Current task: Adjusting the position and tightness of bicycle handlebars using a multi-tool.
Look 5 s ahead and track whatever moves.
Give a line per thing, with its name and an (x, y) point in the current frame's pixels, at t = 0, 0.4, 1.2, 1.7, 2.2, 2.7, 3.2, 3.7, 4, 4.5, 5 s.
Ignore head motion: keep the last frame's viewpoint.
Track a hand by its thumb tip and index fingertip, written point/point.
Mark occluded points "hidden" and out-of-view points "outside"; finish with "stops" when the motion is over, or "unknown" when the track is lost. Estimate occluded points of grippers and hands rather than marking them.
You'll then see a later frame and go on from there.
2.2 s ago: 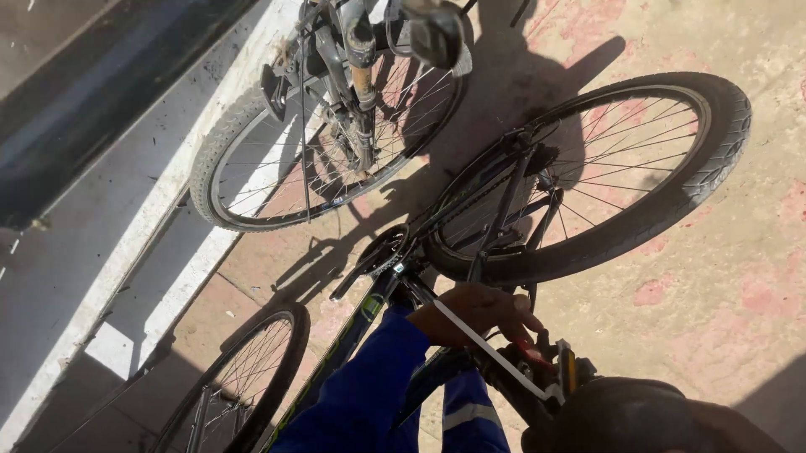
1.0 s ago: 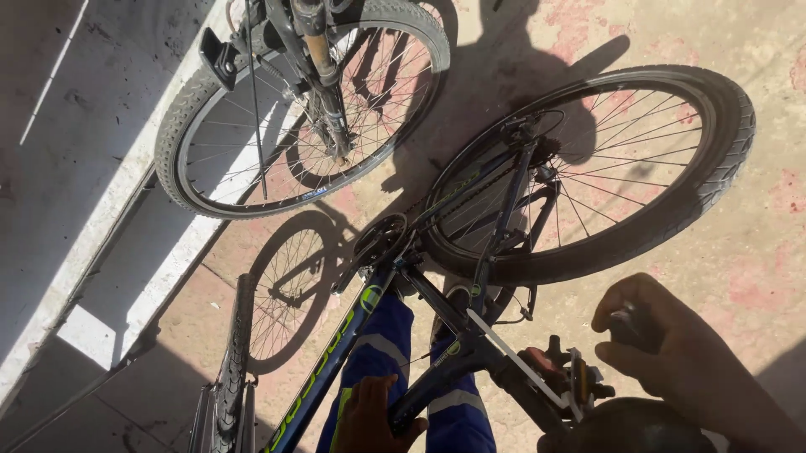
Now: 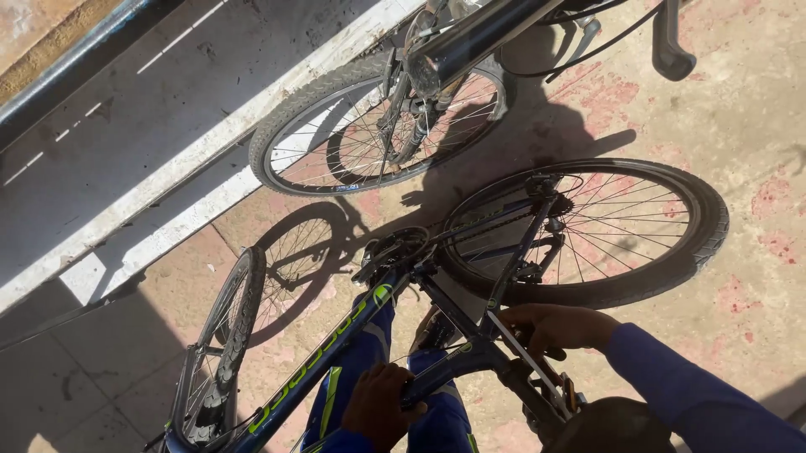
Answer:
dark blue bicycle with green lettering: (413, 273) (409, 273) (402, 275) (402, 274) (399, 271) (399, 273) (400, 270) (401, 272) (403, 270) (396, 272) (396, 269)
dark multi-tool: (520, 333) (505, 315) (510, 330) hidden hidden hidden hidden (497, 307) hidden hidden hidden
right hand: (534, 358)/(486, 335) (512, 333)/(504, 325) (511, 350)/(504, 344) (501, 348)/(509, 353) (492, 351)/(523, 353) (514, 345)/(528, 350) (500, 358)/(519, 350) (482, 307)/(481, 299) (481, 279)/(515, 293) (471, 271)/(502, 299) (497, 273)/(492, 320)

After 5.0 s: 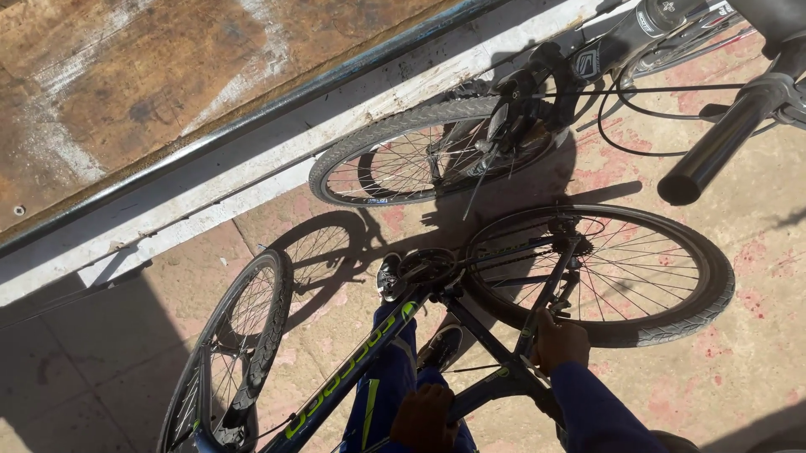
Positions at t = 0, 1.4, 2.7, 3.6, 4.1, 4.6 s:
right hand: (542, 309)/(535, 352) (537, 370)/(543, 366) (514, 325)/(515, 329) (554, 353)/(534, 342) (518, 329)/(545, 351) (516, 329)/(528, 333)

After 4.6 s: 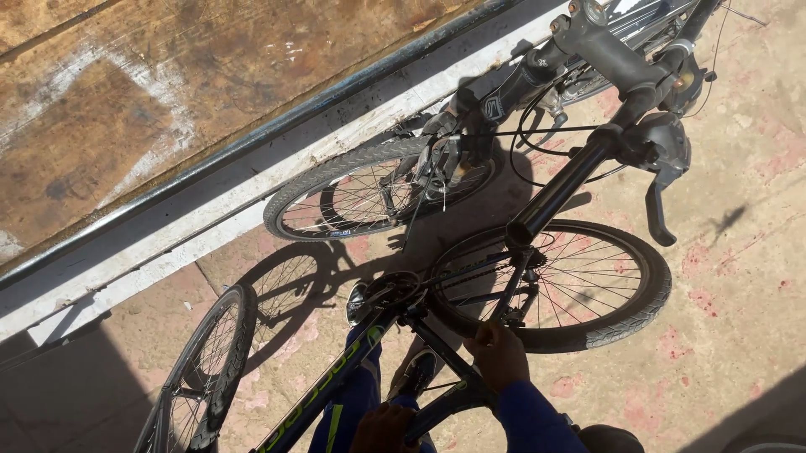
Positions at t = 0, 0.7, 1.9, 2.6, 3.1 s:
dark blue bicycle with green lettering: (403, 315) (403, 321) (404, 313) (404, 292) (410, 299)
left hand: (417, 444)/(411, 418) (414, 440)/(411, 418) (417, 442)/(413, 417) (471, 389)/(465, 336) (515, 361)/(515, 354)
right hand: (468, 350)/(478, 353) (456, 328)/(469, 342) (445, 406)/(465, 407) (468, 289)/(444, 342) (638, 376)/(609, 364)

